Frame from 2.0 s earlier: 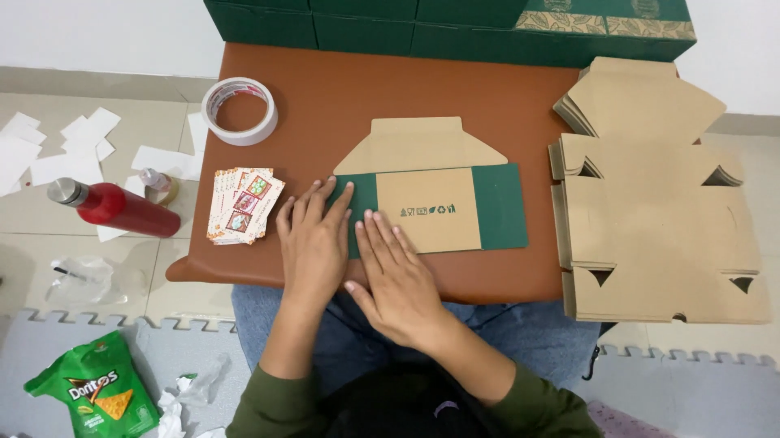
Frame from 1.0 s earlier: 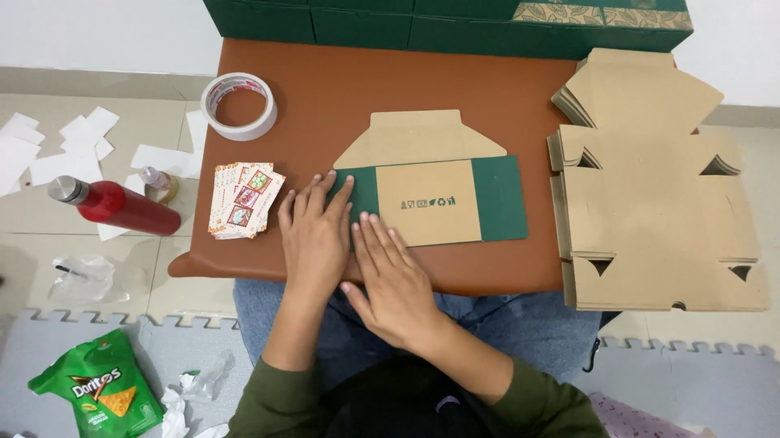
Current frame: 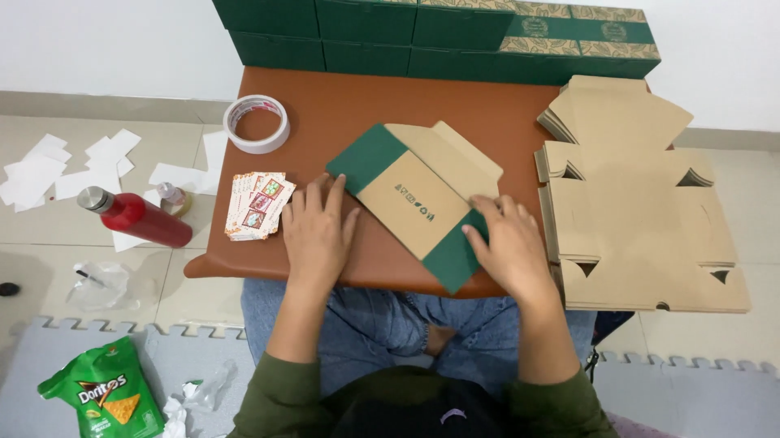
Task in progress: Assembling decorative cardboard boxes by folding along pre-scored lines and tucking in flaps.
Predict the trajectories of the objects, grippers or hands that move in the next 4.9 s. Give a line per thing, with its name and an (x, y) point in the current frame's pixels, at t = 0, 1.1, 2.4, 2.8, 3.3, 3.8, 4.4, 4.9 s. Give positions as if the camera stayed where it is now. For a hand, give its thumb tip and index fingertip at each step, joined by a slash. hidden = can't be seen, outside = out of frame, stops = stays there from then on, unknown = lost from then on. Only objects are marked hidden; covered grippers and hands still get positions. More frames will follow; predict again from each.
green and brown cardboard box: (418, 198) (413, 213) (414, 212) (444, 213) (439, 207) (413, 209) (407, 204) (406, 204)
left hand: (361, 216)/(348, 183) (424, 245)/(432, 206) (440, 253)/(450, 235) (424, 249)/(410, 218) (374, 250)/(369, 216) (386, 245)/(401, 204) (406, 245)/(408, 211) (405, 246)/(408, 212)
right hand: (467, 231)/(471, 205) (437, 203)/(462, 178) (476, 245)/(474, 219) (483, 251)/(505, 224) (530, 222)/(536, 180) (436, 252)/(441, 222) (438, 178)/(443, 156) (458, 257)/(459, 228)

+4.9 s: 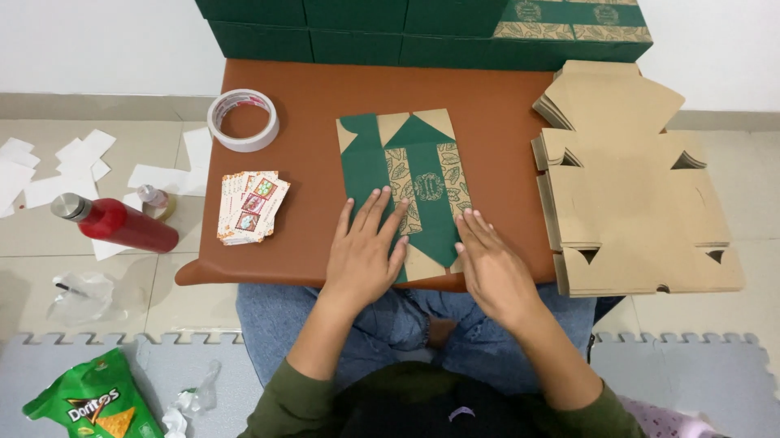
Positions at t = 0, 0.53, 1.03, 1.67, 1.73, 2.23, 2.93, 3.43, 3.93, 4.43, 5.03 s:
green and brown cardboard box: (405, 195) (405, 194) (404, 192) (406, 197) (408, 197) (411, 179) (414, 160) (426, 162) stops
left hand: (406, 237)/(407, 202) (406, 237)/(407, 202) (407, 235)/(407, 200) (400, 230)/(393, 182) (398, 228)/(390, 178) (437, 275)/(441, 225) (398, 231)/(383, 187) (378, 248)/(389, 252) (427, 274)/(419, 260) (451, 261)/(441, 217) (450, 263)/(441, 220)
right hand: (459, 245)/(459, 216) (439, 164)/(440, 146) (460, 248)/(461, 220) (397, 238)/(419, 170) (408, 257)/(420, 184) (491, 136)/(493, 134) (470, 207)/(475, 163) (497, 255)/(481, 251) (514, 266)/(536, 234) (473, 283)/(461, 252) (480, 295)/(463, 264)

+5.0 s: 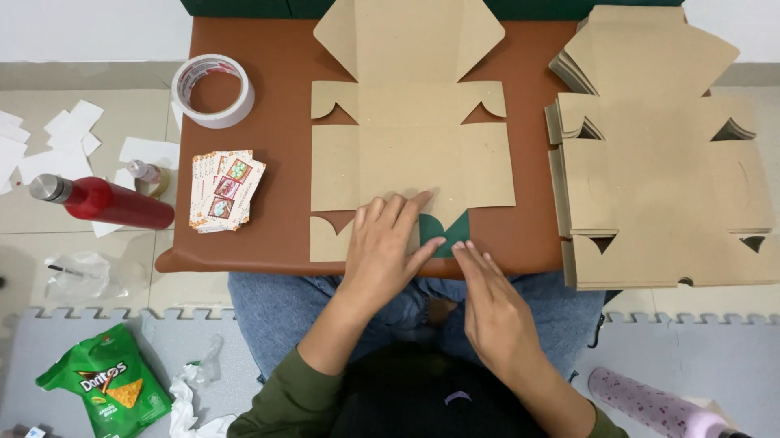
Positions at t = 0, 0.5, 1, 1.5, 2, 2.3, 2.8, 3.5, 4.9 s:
left hand: (442, 242)/(431, 194) (445, 230)/(440, 176) (447, 233)/(437, 183) (448, 234)/(432, 187) (448, 234)/(433, 188) (446, 234)/(433, 189) (448, 234)/(433, 191) (447, 235)/(433, 191) (396, 278)/(390, 240)
right hand: (473, 278)/(454, 245) (456, 233)/(476, 214) (463, 227)/(449, 193) (465, 187)/(447, 154) (463, 188)/(445, 161) (445, 161)/(432, 134) (447, 145)/(440, 124) (449, 129)/(443, 108) (418, 267)/(403, 230)

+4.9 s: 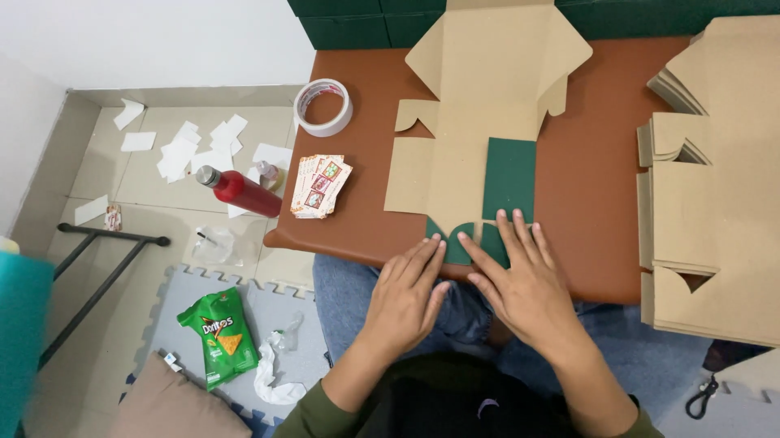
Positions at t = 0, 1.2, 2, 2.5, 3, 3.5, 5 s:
green and brown cardboard box: (481, 136) (485, 137) (485, 136) (479, 154) stops
left hand: (446, 281)/(445, 243) (436, 251)/(429, 215) (454, 211)/(454, 196) (465, 244)/(463, 223) (450, 204)/(445, 174) (442, 205)/(430, 172) (435, 148)/(437, 134)
right hand: (472, 275)/(460, 236) (467, 272)/(460, 236) (487, 272)/(474, 252) (472, 273)/(470, 228) (471, 270)/(468, 227) (469, 271)/(466, 228) (463, 290)/(465, 233)

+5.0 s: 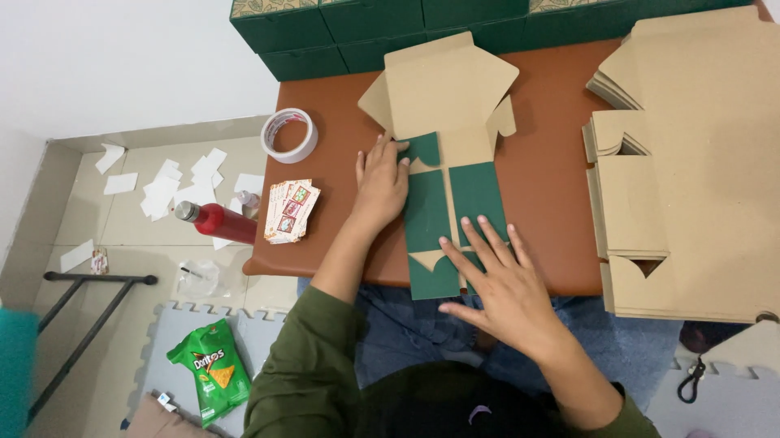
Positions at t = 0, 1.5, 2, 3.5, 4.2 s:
green and brown cardboard box: (448, 165) (469, 186) (481, 176) (490, 178) (440, 188)
left hand: (406, 162)/(407, 148) (451, 165)/(434, 125) (459, 125)/(445, 95) (453, 140)/(452, 109) (386, 150)/(380, 157)
right hand: (443, 298)/(439, 242) (473, 318)/(454, 263) (558, 198)/(560, 163) (509, 80)/(521, 75) (617, 215)/(610, 170)

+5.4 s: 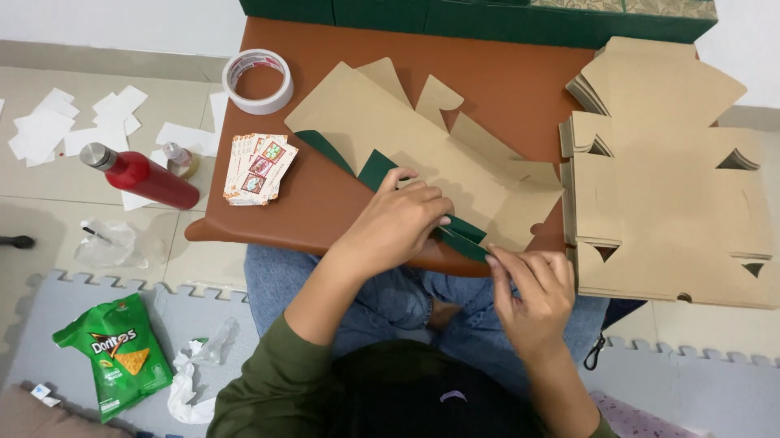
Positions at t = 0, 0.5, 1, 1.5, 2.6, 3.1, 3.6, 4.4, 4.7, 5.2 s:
left hand: (447, 216)/(444, 217) (438, 213)/(445, 218) (437, 215)/(452, 214) (455, 242)/(449, 249) (396, 289)/(389, 279) (385, 251)/(381, 251) (393, 245)/(394, 243) (407, 236)/(401, 236) stops
right hand: (494, 251)/(489, 245) (480, 241)/(479, 241) (469, 245)/(461, 243) (537, 230)/(520, 218) (435, 235)/(434, 235) (423, 231)/(419, 226) (443, 223)/(416, 215) (525, 210)/(498, 175) (505, 202)/(492, 196) (467, 205)/(464, 206)

